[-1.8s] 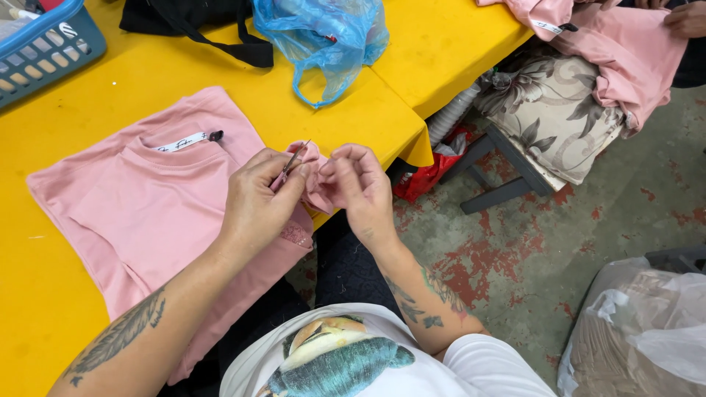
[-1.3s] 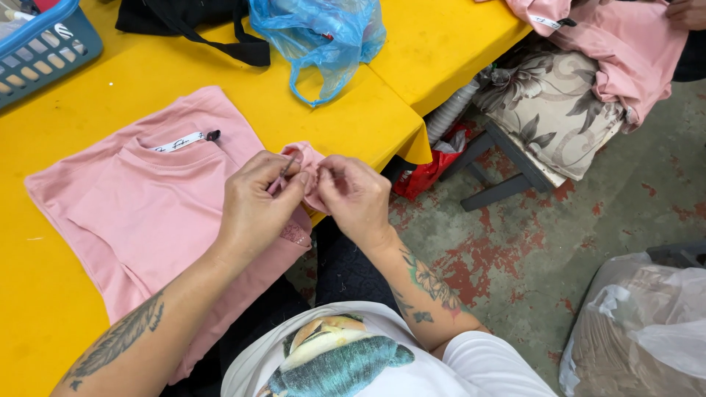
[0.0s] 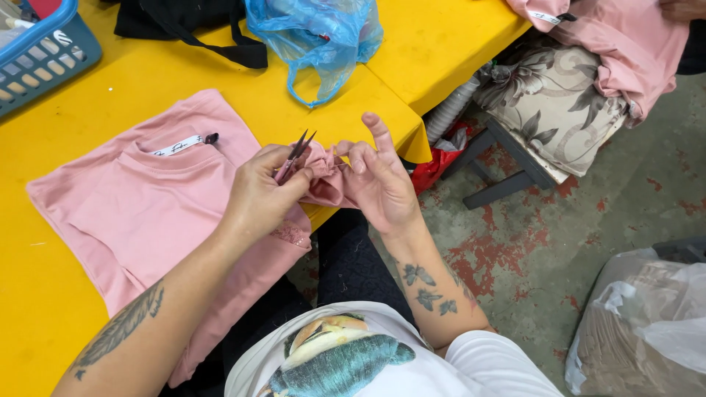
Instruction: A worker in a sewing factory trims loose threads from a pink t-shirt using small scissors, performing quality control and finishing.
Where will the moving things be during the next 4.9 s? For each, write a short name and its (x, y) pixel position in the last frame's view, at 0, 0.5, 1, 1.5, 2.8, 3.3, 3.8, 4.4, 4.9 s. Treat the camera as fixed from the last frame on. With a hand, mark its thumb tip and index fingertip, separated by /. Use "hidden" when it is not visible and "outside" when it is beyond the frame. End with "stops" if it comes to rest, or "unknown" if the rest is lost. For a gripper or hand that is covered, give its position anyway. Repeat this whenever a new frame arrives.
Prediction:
small pink-handled thread snips: (292, 159) (313, 120) (257, 94) (272, 108) (300, 174) (301, 174) (298, 176) stops
small pink fabric sleeve piece: (323, 176) (329, 170) (331, 147) (318, 160) (312, 156) stops
left hand: (308, 172)/(308, 166) (322, 133)/(328, 131) (282, 121)/(265, 129) (297, 123)/(301, 110) (301, 185)/(302, 160) (299, 182)/(308, 168) (296, 185)/(303, 168) (295, 187)/(298, 172) (295, 188)/(297, 171)
right hand: (365, 152)/(366, 117) (341, 143)/(358, 95) (353, 102)/(352, 76) (328, 127)/(312, 119) (321, 153)/(314, 154) (318, 156)/(310, 160) stops

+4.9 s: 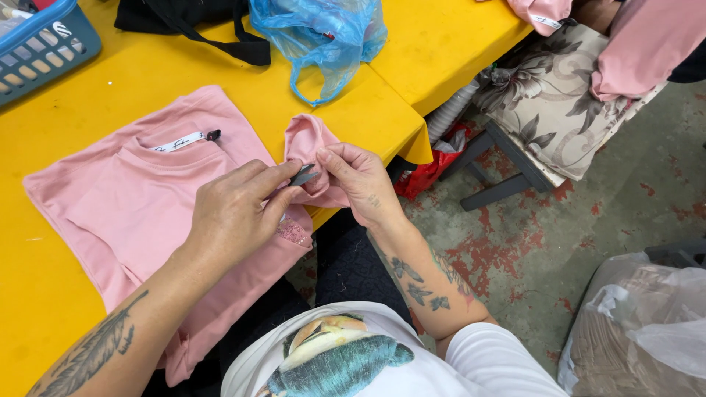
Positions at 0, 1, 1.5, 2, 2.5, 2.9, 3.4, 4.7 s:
small pink-handled thread snips: (296, 178) (309, 190) (294, 181) (299, 182) (292, 183) (290, 180) (299, 194) (308, 194)
left hand: (297, 188)/(300, 170) (314, 199)/(314, 178) (297, 190)/(297, 168) (301, 194)/(303, 169) (297, 192)/(298, 169) (294, 191)/(296, 167) (316, 210)/(316, 171) (309, 195)/(312, 183)

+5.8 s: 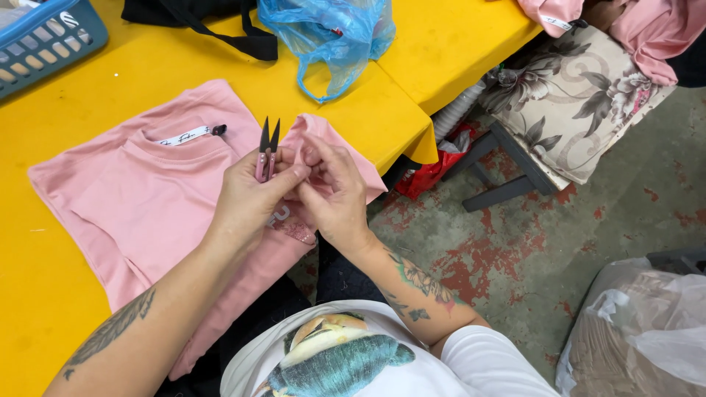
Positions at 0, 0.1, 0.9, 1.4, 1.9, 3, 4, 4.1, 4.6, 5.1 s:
small pink-handled thread snips: (267, 151) (261, 147) (273, 163) (270, 160) (268, 161) (276, 159) (295, 185) (298, 189) (303, 214) (268, 155)
left hand: (306, 164)/(298, 156) (289, 157)/(291, 156) (304, 183)/(297, 174) (301, 168)/(300, 167) (294, 170)/(295, 166) (299, 169)/(297, 171) (296, 197)/(296, 172) (299, 199)/(301, 178) (311, 226)/(319, 199) (299, 164)/(294, 149)
right hand: (295, 173)/(307, 133) (282, 185)/(313, 139) (294, 178)/(306, 146) (299, 177)/(304, 169) (319, 171)/(312, 173) (303, 181)/(306, 166) (309, 178)/(311, 168) (309, 176)/(308, 167) (316, 168)/(313, 165) (317, 164)/(315, 159)

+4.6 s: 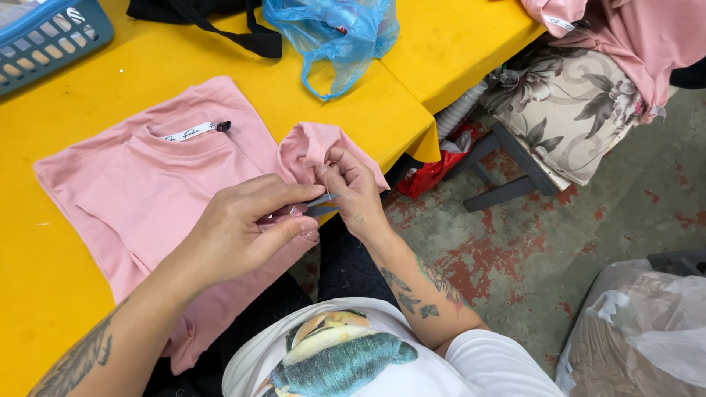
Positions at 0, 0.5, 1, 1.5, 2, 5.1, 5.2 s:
small pink-handled thread snips: (308, 208) (273, 151) (287, 155) (181, 112) outside hidden hidden
small pink fabric sleeve piece: (319, 151) (321, 150) (325, 156) (279, 147) (307, 71) hidden (233, 22)
left hand: (316, 221)/(324, 194) (303, 160)/(298, 145) (301, 160)/(298, 155) (200, 118)/(200, 113) (239, 17)/(234, 19) unknown
right hand: (320, 165)/(317, 161) (321, 160)/(318, 156) (381, 144)/(369, 155) outside outside (684, 213)/(675, 230) outside/(705, 255)

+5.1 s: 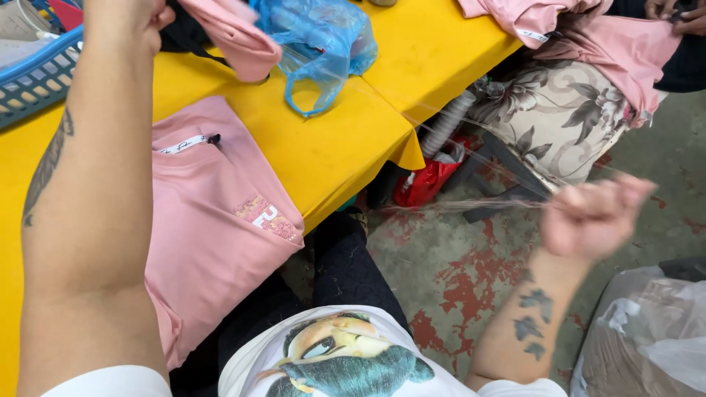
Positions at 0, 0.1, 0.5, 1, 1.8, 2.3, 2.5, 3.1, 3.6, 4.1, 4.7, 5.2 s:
small pink-handled thread snips: hidden hidden hidden (243, 111) (290, 102) (293, 157) (292, 158) (274, 151) (313, 199) (297, 200) (301, 188) (302, 187)
small pink fabric sleeve piece: hidden (220, 41) (272, 70) (266, 76) (311, 138) (304, 145) (303, 145) (306, 150) (303, 149) (309, 161) stops
right hand: (637, 191)/(630, 207) (684, 221)/(669, 233) (547, 192)/(560, 181) (277, 106)/(257, 94) (328, 126)/(313, 125) (319, 141)/(308, 148) (318, 146)/(307, 151) (319, 152)/(308, 159) (327, 153)/(315, 155) (331, 166)/(323, 165) (324, 175)/(314, 178) (315, 172)/(308, 173)

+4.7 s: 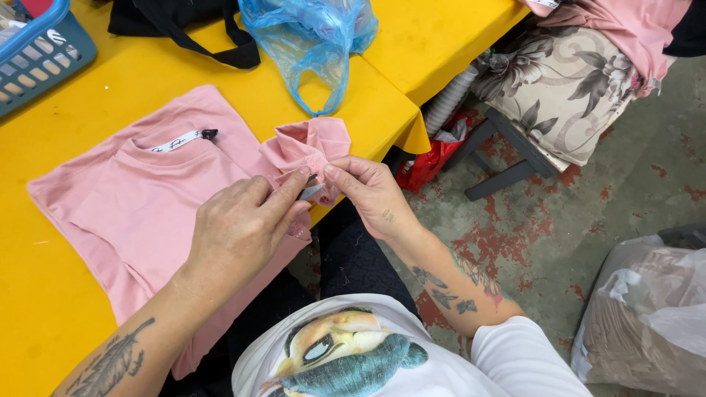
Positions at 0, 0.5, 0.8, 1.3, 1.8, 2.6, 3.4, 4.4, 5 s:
small pink-handled thread snips: (306, 187) (307, 186) (306, 185) (306, 184) (309, 188) (274, 165) (317, 169) (293, 161) (289, 162)
small pink fabric sleeve piece: (310, 154) (310, 153) (309, 153) (308, 154) (310, 154) (313, 158) (317, 141) (307, 147) (306, 147)
left hand: (304, 204)/(302, 172) (304, 201)/(305, 175) (303, 199)/(303, 173) (301, 196)/(310, 178) (302, 200)/(307, 175) (297, 177)/(290, 144) (324, 173)/(321, 141) (293, 171)/(292, 146) (297, 172)/(296, 147)
right hand: (329, 172)/(318, 175) (320, 169)/(312, 169) (322, 170)/(312, 171) (319, 174)/(310, 177) (327, 175)/(317, 175) (331, 165)/(321, 160) (331, 126)/(335, 94) (318, 138)/(343, 86) (315, 140)/(340, 91)

